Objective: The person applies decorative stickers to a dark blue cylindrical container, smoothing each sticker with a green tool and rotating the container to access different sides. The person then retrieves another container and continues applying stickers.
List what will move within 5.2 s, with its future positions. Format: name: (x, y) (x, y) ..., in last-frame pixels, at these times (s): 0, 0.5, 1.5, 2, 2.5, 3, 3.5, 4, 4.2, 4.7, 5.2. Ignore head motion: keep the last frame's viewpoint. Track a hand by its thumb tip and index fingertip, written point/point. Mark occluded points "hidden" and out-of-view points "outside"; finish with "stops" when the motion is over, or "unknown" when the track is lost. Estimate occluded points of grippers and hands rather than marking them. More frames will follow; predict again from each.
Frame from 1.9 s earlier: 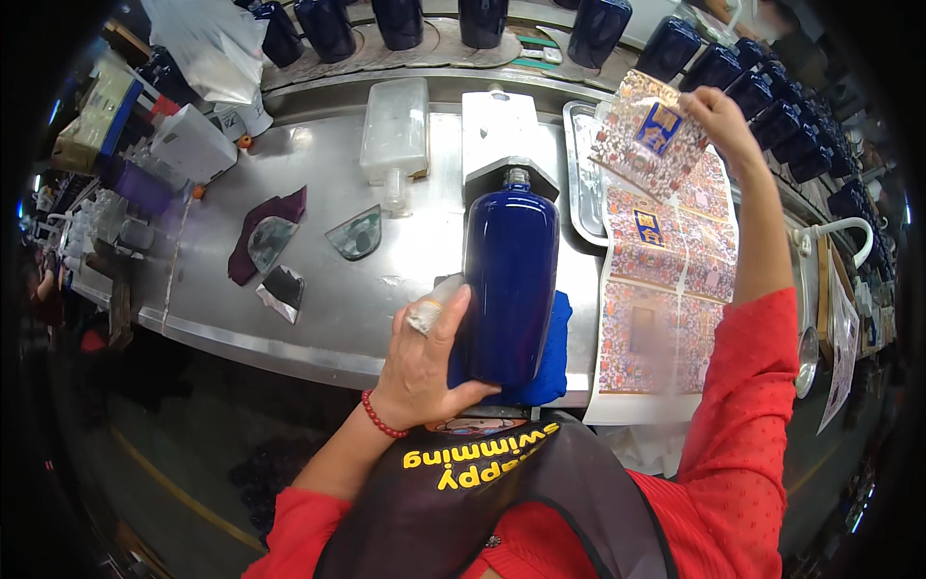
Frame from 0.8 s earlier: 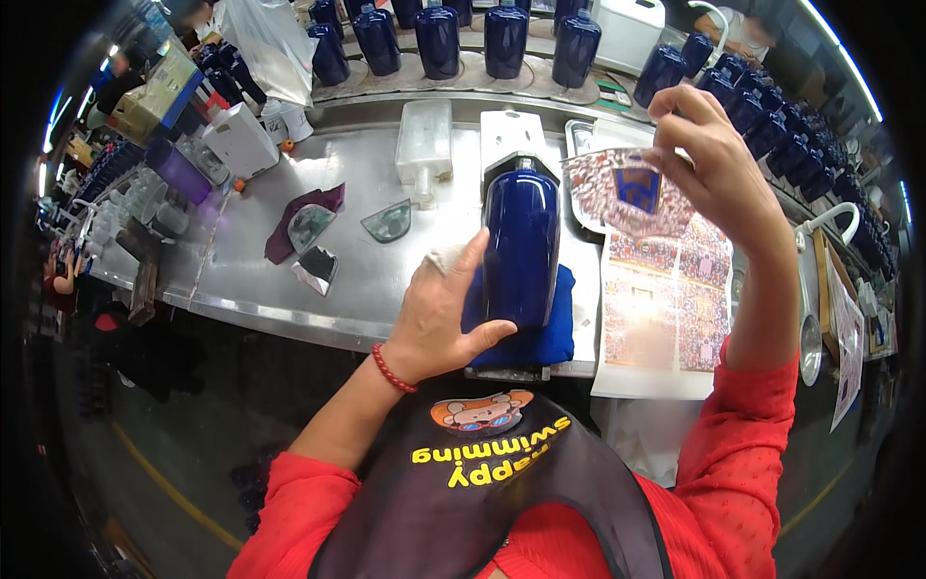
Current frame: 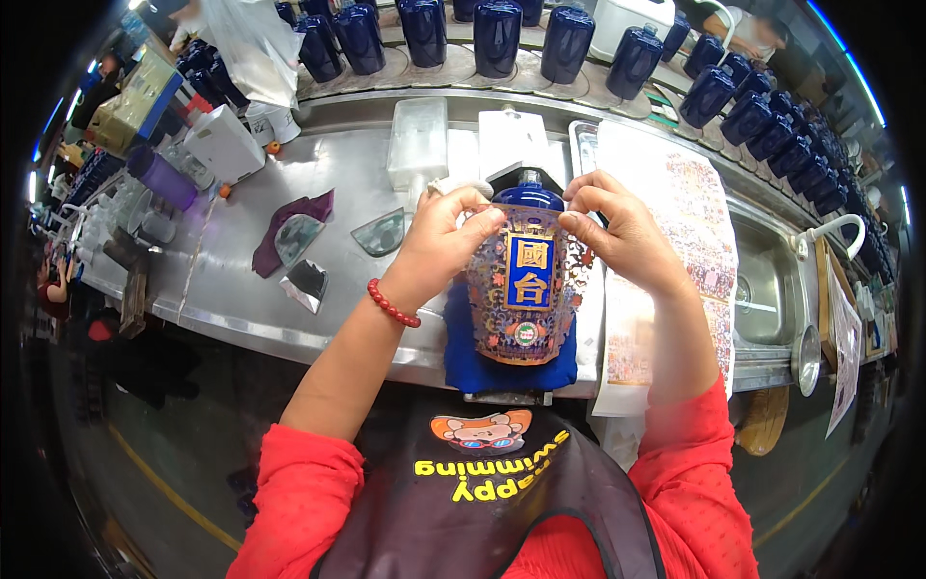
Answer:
left hand: (497, 217)/(494, 228) (487, 204)/(487, 214) (515, 286)/(498, 207) (511, 290)/(498, 209) (511, 301)/(500, 211) (510, 305)/(500, 211) (508, 318)/(500, 210) stops
right hand: (559, 220)/(576, 223) (577, 209)/(578, 203) (550, 284)/(571, 213) (552, 291)/(569, 217) (551, 302)/(565, 223) (549, 310)/(565, 226) (550, 319)/(566, 224) (547, 332)/(568, 222) (542, 326)/(560, 221) (542, 319)/(564, 216) (544, 324)/(566, 215)

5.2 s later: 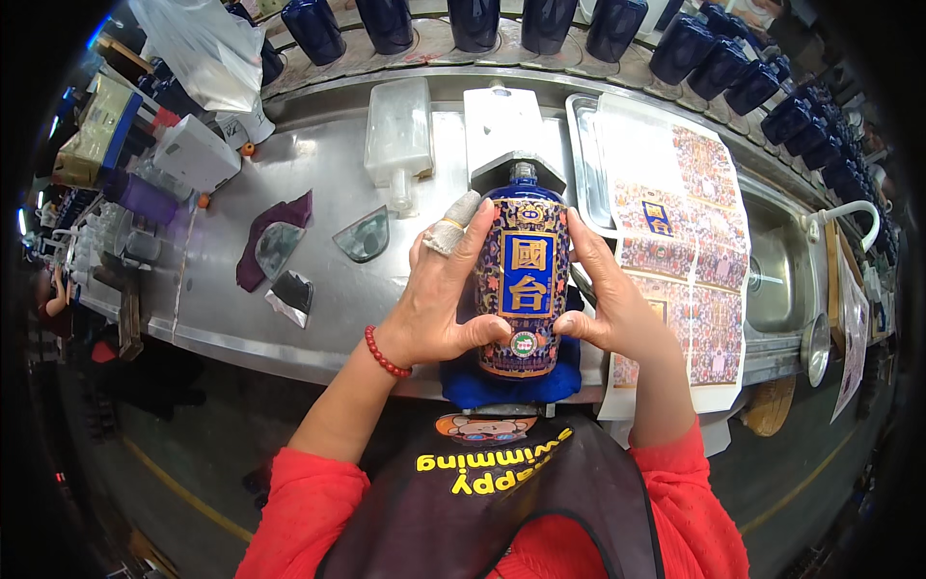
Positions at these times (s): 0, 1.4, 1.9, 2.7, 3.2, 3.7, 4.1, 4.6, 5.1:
left hand: (511, 341)/(486, 210) (502, 362)/(489, 216) (502, 367)/(485, 216) (505, 383)/(476, 274) (495, 363)/(488, 260) (490, 361)/(485, 256) (495, 368)/(478, 250) (503, 333)/(481, 213) (506, 326)/(476, 198)
right hand: (545, 336)/(568, 211) (549, 370)/(570, 219) (549, 365)/(563, 214) (555, 367)/(572, 212) (552, 370)/(571, 213) (554, 370)/(571, 211) (555, 372)/(572, 215) (556, 369)/(570, 212) (553, 348)/(570, 204)

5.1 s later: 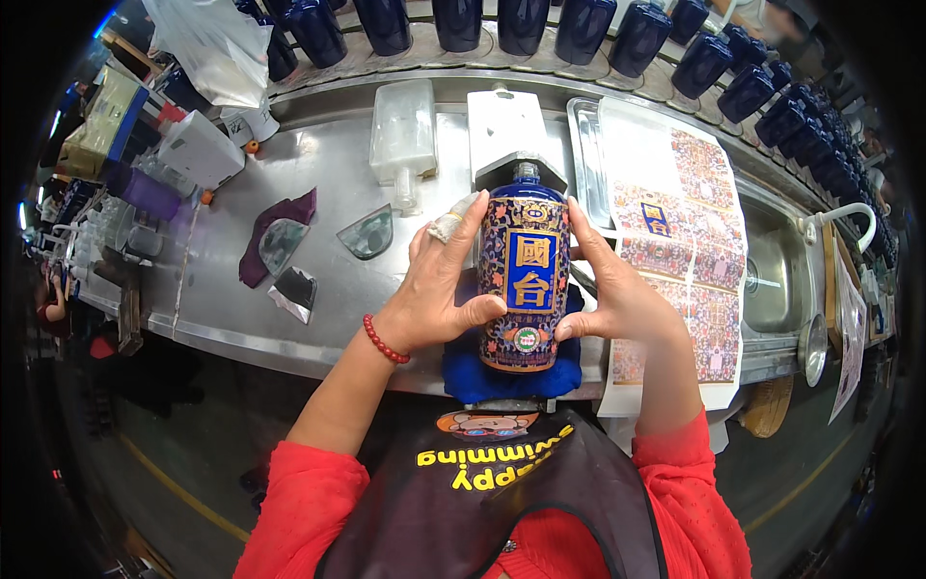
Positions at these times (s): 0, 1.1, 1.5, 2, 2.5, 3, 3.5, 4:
green scraper: (583, 275) (537, 224) (566, 277) (577, 354) (573, 295) (567, 239) (531, 251) (573, 252)
left hand: (509, 320)/(479, 196) (518, 380)/(474, 279) (527, 365)/(477, 267) (517, 365)/(468, 266) (517, 357)/(542, 323) (525, 361)/(499, 275) (526, 379)/(477, 248) (516, 361)/(473, 261)
right hand: (553, 343)/(571, 203) (533, 278)/(529, 258) (562, 312)/(561, 294) (571, 360)/(573, 343) (600, 301)/(600, 250) (574, 224)/(574, 205) (538, 239)/(544, 211) (571, 246)/(577, 225)

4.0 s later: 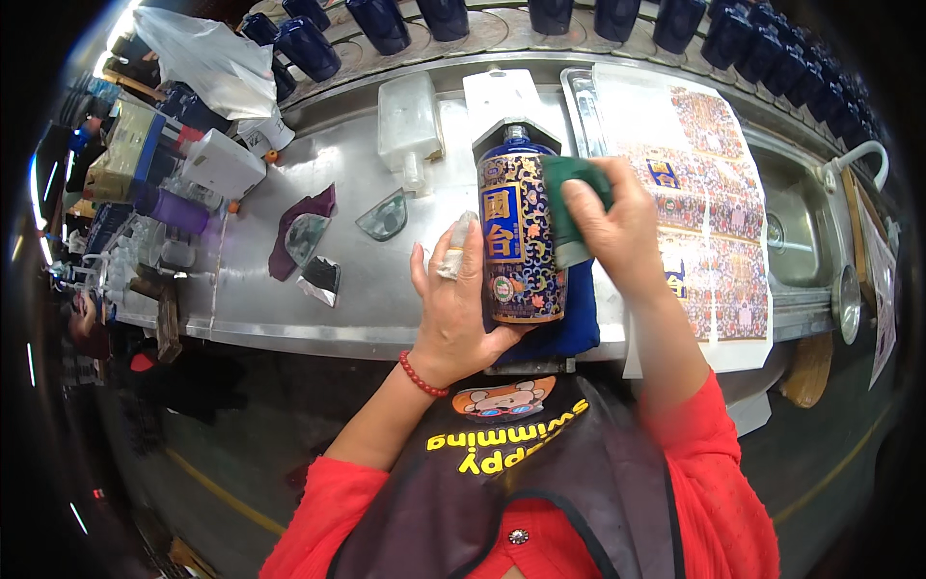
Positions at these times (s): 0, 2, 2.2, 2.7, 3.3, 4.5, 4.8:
green scraper: (573, 206) (620, 296) (572, 341) (574, 337) (578, 331) (595, 296) (594, 294)
left hand: (533, 324)/(475, 224) (530, 320)/(478, 227) (532, 323)/(475, 227) (531, 326)/(472, 231) (519, 331)/(541, 315) (513, 345)/(521, 318) (513, 342)/(521, 317)
right hand: (568, 199)/(572, 179) (610, 308)/(615, 287) (579, 346)/(575, 325) (578, 355)/(573, 330) (589, 342)/(583, 315) (558, 302)/(567, 281) (553, 307)/(569, 283)

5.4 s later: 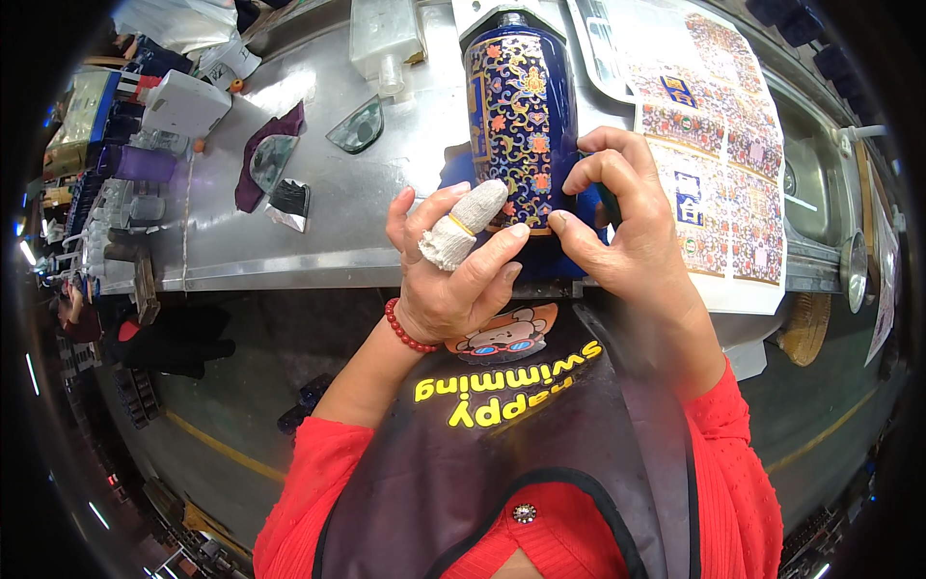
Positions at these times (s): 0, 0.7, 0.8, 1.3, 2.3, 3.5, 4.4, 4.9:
floral sticker with blue and gold label: (511, 133) (510, 134) (512, 137) (513, 138) (513, 143) (534, 138) stops
green scraper: (609, 207) (563, 221) (587, 214) (620, 197) (605, 38) (530, 161) (579, 97) (580, 90)
right hand: (560, 219)/(578, 188) (562, 229)/(570, 189) (587, 205)/(601, 176) (612, 186)/(627, 161) (582, 45)/(579, 25) (568, 197)/(538, 156) (582, 69)/(578, 46) (574, 61)/(566, 33)

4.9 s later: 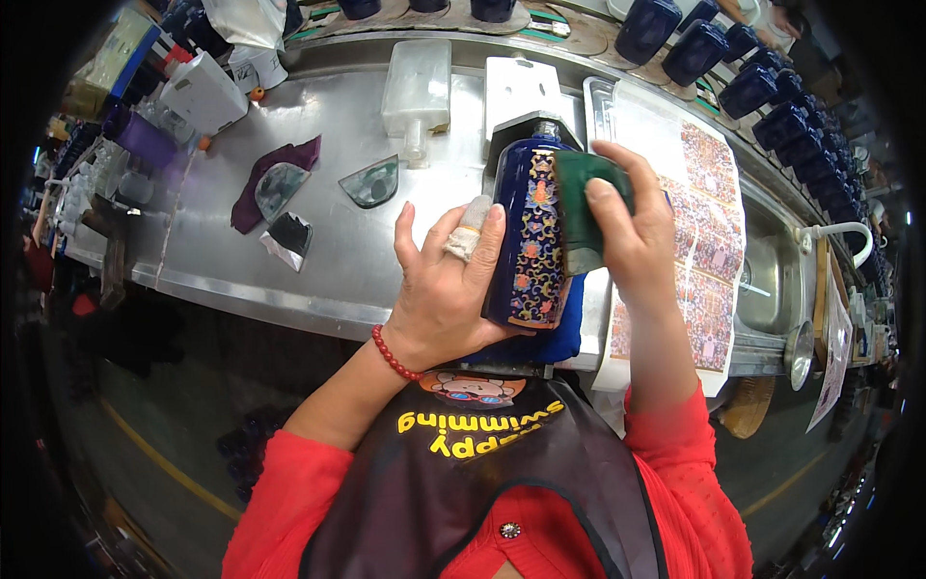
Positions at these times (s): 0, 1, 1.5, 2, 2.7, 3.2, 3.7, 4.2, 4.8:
green scraper: (589, 207) (587, 263) (579, 263) (599, 297) (594, 297) (585, 301) (583, 305) (609, 214) (571, 264)
left hand: (536, 322)/(497, 207) (540, 323)/(508, 206) (535, 318)/(502, 206) (530, 313)/(481, 202) (566, 384)/(547, 284) (573, 332)/(525, 211) (562, 253)/(503, 156) (528, 237)/(490, 155) (514, 319)/(480, 222)
right hand: (592, 183)/(590, 152) (591, 250)/(596, 219) (589, 246)/(592, 212) (591, 305)/(600, 285) (601, 284)/(601, 269) (591, 285)/(592, 273) (589, 290)/(591, 276) (602, 235)/(601, 215) (568, 311)/(553, 291)

